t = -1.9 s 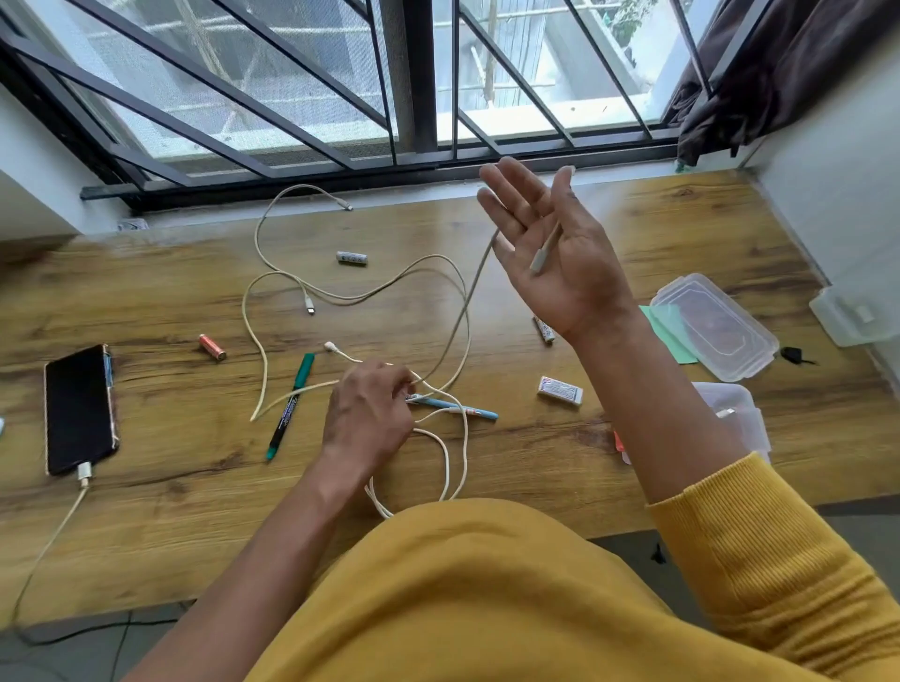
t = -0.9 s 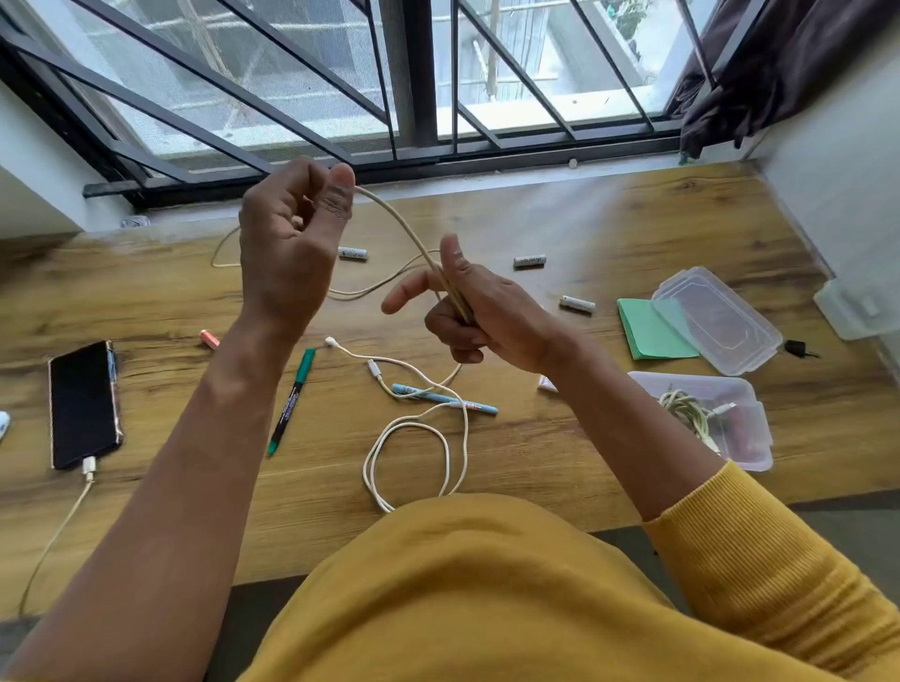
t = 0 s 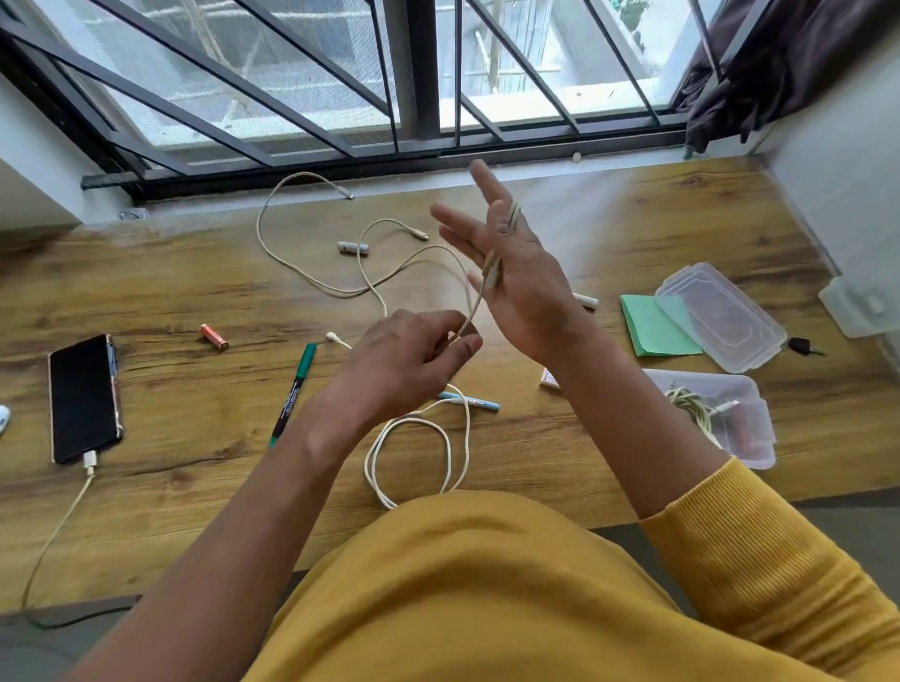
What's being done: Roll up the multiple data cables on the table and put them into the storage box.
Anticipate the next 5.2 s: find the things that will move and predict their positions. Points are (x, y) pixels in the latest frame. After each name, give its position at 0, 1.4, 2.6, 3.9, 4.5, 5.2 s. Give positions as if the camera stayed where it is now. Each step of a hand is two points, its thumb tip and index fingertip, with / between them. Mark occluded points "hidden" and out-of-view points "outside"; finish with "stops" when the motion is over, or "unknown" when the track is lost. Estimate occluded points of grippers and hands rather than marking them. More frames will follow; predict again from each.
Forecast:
beige data cable: (485, 278) (493, 234) (485, 202) (438, 276) (448, 263) (425, 292)
left hand: (480, 332)/(473, 343) (477, 312)/(482, 272) (432, 261)/(448, 261) (410, 235)/(407, 240) (397, 265)/(436, 232) (417, 228)/(458, 264)
right hand: (496, 205)/(474, 174) (492, 178)/(470, 153) (510, 165)/(475, 197) (427, 235)/(407, 318) (454, 217)/(428, 275) (406, 250)/(403, 329)

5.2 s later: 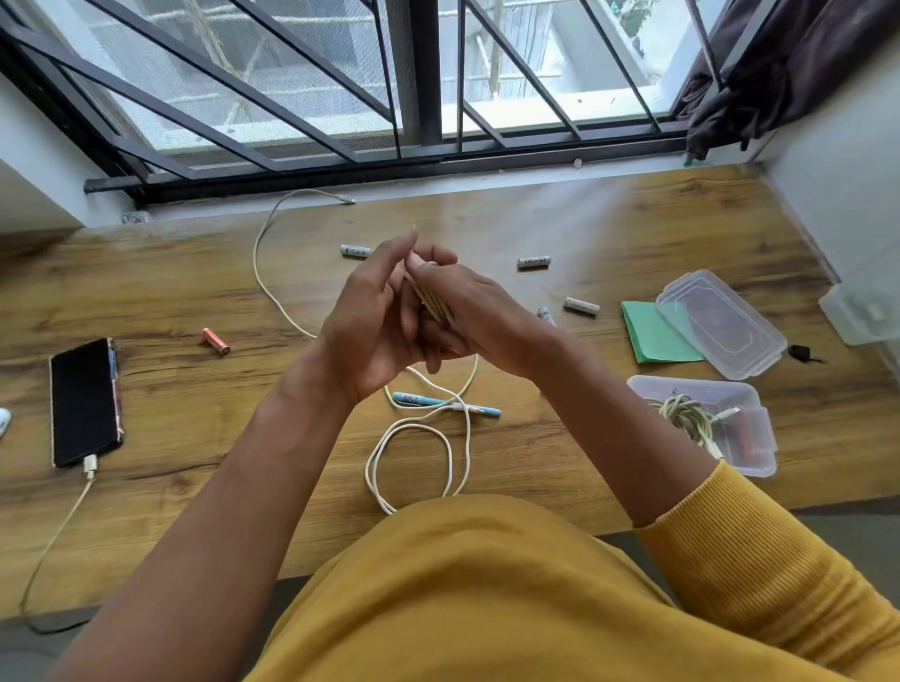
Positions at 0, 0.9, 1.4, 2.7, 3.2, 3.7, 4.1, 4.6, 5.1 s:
beige data cable: (429, 300) (404, 294) (379, 302) (415, 295) (404, 301) (399, 297) (404, 293) (411, 286) (411, 294)
left hand: (421, 236)/(462, 271) (393, 245)/(401, 270) (383, 266)/(387, 273) (382, 240)/(412, 279) (372, 239)/(372, 303) (360, 243)/(376, 295) (361, 230)/(385, 289) (376, 230)/(397, 292) (385, 238)/(387, 286)
right hand: (410, 257)/(406, 335) (401, 286)/(393, 293) (389, 318)/(379, 320) (432, 272)/(412, 288) (436, 271)/(427, 279) (412, 299)/(416, 299) (394, 286)/(412, 254) (416, 277)/(411, 259) (429, 278)/(418, 252)

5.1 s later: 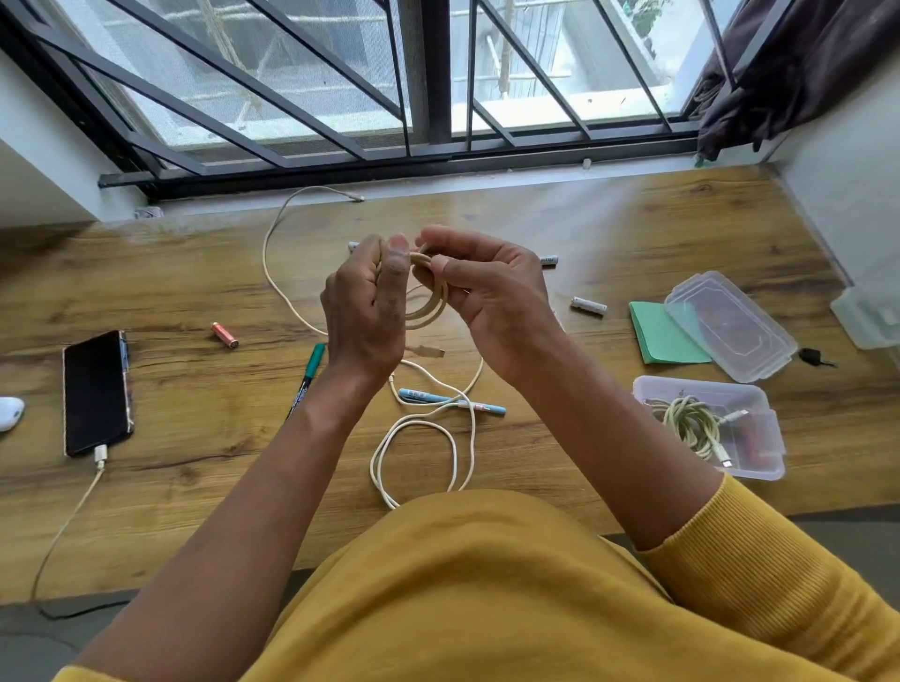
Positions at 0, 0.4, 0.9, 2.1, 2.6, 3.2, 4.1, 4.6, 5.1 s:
beige data cable: (419, 290) (415, 285) (385, 265) (401, 249) (426, 255) (420, 246) (436, 254) (433, 252) (442, 268)
left hand: (395, 234)/(395, 282) (376, 250)/(395, 269) (342, 248)/(362, 265) (362, 237)/(383, 253) (397, 251)/(418, 262) (384, 227)/(401, 244) (412, 239)/(418, 261) (401, 240)/(423, 263) (406, 261)/(436, 276)
right hand: (437, 274)/(427, 248) (437, 273)/(424, 243) (405, 316)/(417, 320) (439, 244)/(445, 245) (447, 255)/(428, 256) (447, 257)/(427, 254) (458, 252)/(461, 237) (457, 260)/(469, 231) (475, 280)/(474, 264)

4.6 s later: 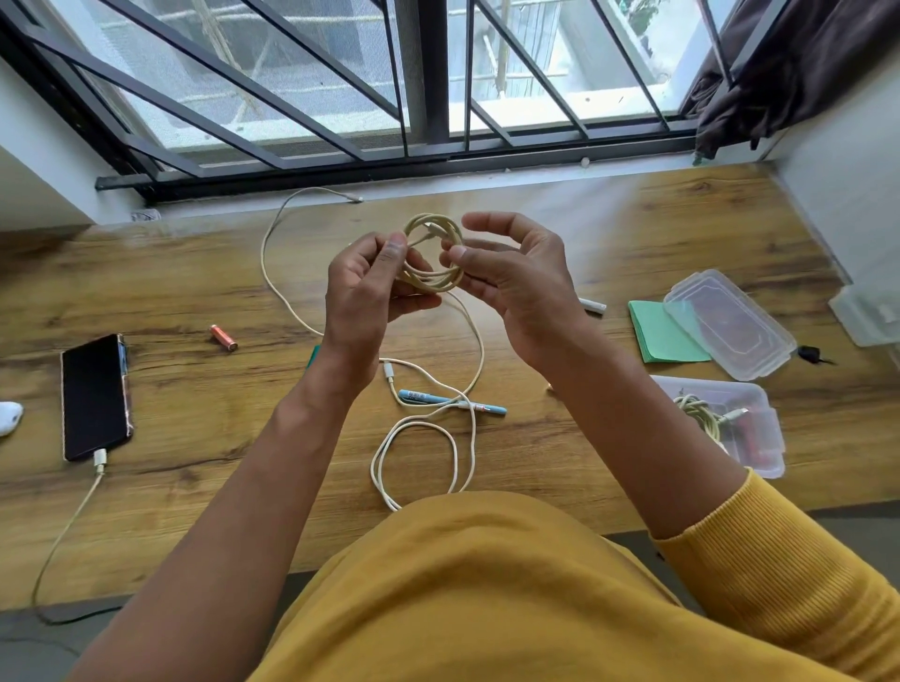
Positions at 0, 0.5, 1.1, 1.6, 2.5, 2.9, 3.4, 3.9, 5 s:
beige data cable: (432, 253) (441, 269) (467, 291) (437, 267) (458, 262) (453, 255) (446, 250) (474, 276) (451, 272)
left hand: (400, 241)/(422, 264) (404, 262)/(435, 277) (453, 244)/(460, 298) (396, 242)/(421, 276) (422, 225)/(451, 275) (416, 213)/(443, 266) (408, 208)/(434, 260) (442, 236)/(466, 277) (416, 239)/(438, 287)
right hand: (456, 261)/(467, 231) (474, 281)/(472, 265) (485, 289)/(487, 273) (512, 249)/(489, 274) (492, 268)/(488, 264) (479, 274)/(479, 268) (479, 298)/(464, 282) (472, 287)/(474, 261) (484, 256)/(490, 252)

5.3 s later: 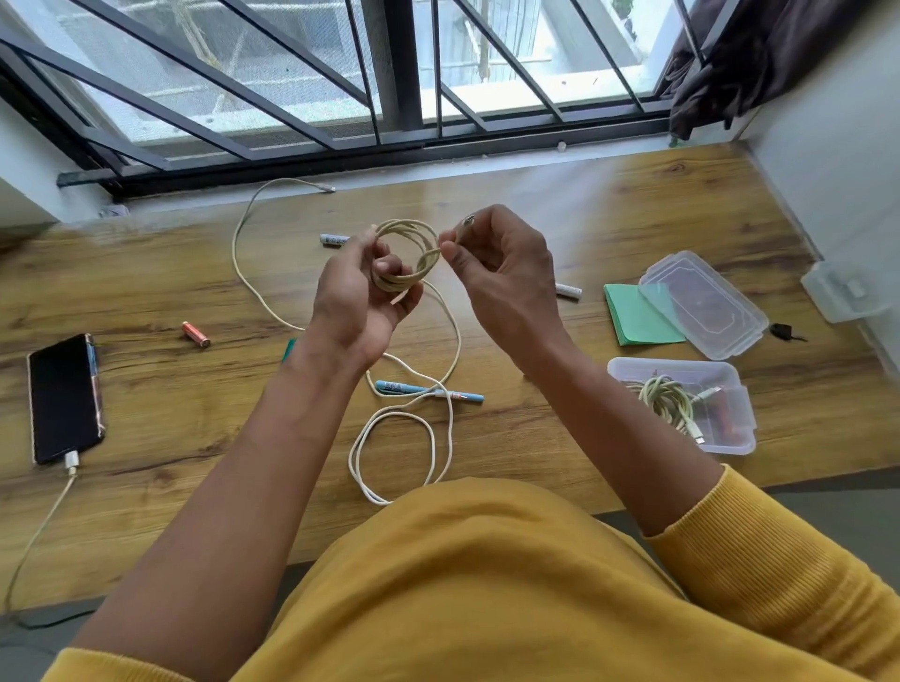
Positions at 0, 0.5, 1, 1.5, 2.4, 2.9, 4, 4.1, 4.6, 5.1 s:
beige data cable: (405, 255) (414, 287) (424, 282) (424, 295) (429, 286) (429, 293) (458, 270) (458, 268) (449, 271) (445, 277)
left hand: (374, 235)/(384, 254) (423, 237)/(414, 268) (402, 232)/(406, 281) (424, 230)/(412, 291) (405, 214)/(416, 269) (403, 222)/(410, 266) (435, 265)/(422, 247) (438, 263)/(427, 248) (429, 267)/(436, 250) (424, 268)/(426, 252)
right hand: (448, 251)/(458, 247) (441, 257)/(450, 250) (465, 243)/(477, 232) (468, 290)/(445, 283) (442, 279)/(438, 256) (432, 287)/(448, 261) (457, 250)/(469, 239) (460, 248)/(474, 237) (456, 248)/(466, 240) (461, 278)/(476, 252)

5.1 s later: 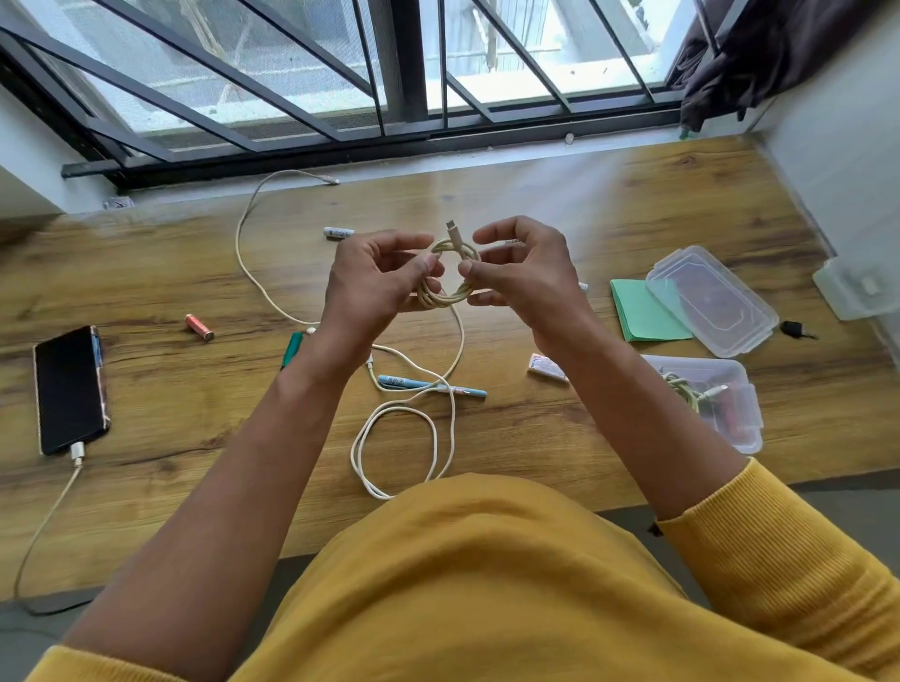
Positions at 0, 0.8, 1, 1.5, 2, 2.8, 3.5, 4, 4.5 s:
beige data cable: (447, 271) (593, 319) (662, 360) (744, 408) (720, 405) (698, 406) stops
white data cable: (408, 415) (408, 415) (408, 415) (408, 415) (408, 415) (408, 415) (408, 415) (408, 415) (409, 396)
left hand: (426, 262)/(429, 246) (560, 320)/(556, 306) (627, 358)/(625, 346) (697, 406)/(693, 381) (685, 393)/(687, 387) (621, 355)/(628, 349) (374, 359)/(378, 350) (317, 351)/(324, 348) (315, 303)/(336, 313)
right hand: (464, 272)/(479, 246) (618, 315)/(618, 311) (683, 355)/(687, 350) (757, 387)/(757, 380) (731, 378)/(722, 368) (689, 344)/(685, 328) (444, 354)/(436, 344) (398, 352)/(395, 344) (391, 332)/(391, 334)

